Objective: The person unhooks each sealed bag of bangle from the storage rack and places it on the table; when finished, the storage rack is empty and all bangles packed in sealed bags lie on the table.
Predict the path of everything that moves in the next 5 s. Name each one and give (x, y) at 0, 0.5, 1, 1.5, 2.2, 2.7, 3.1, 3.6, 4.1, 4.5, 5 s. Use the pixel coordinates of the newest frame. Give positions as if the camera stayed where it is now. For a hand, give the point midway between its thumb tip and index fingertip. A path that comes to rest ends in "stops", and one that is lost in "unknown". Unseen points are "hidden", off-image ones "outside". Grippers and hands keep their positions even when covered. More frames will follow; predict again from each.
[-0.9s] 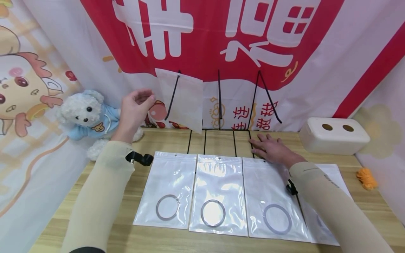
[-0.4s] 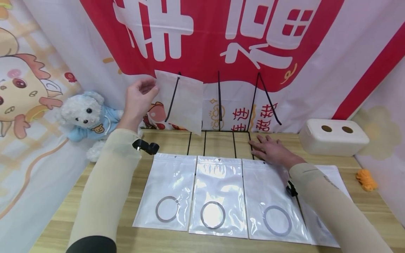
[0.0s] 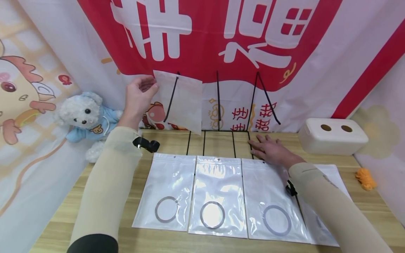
white sealed bag with pale bangle: (181, 102) (179, 102) (180, 102) (179, 105) (178, 110) (176, 116) (174, 121) (173, 128) (171, 137) (170, 141) (167, 149)
left hand: (154, 80) (151, 79) (151, 80) (150, 79) (148, 83) (147, 88) (144, 94) (141, 100) (137, 107) (135, 114) (131, 121)

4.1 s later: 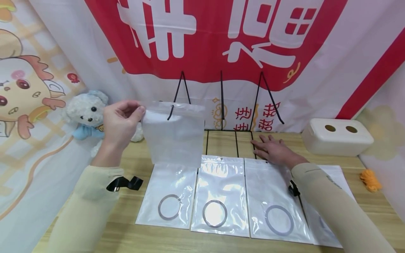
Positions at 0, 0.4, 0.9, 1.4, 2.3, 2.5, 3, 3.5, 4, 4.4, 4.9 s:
white sealed bag with pale bangle: (175, 135) (174, 139) (170, 147) (165, 153) (104, 172) (101, 175) (114, 184) (124, 187) stops
left hand: (142, 106) (140, 112) (136, 119) (127, 125) (70, 143) (70, 148) (93, 148) (106, 153) (111, 155) stops

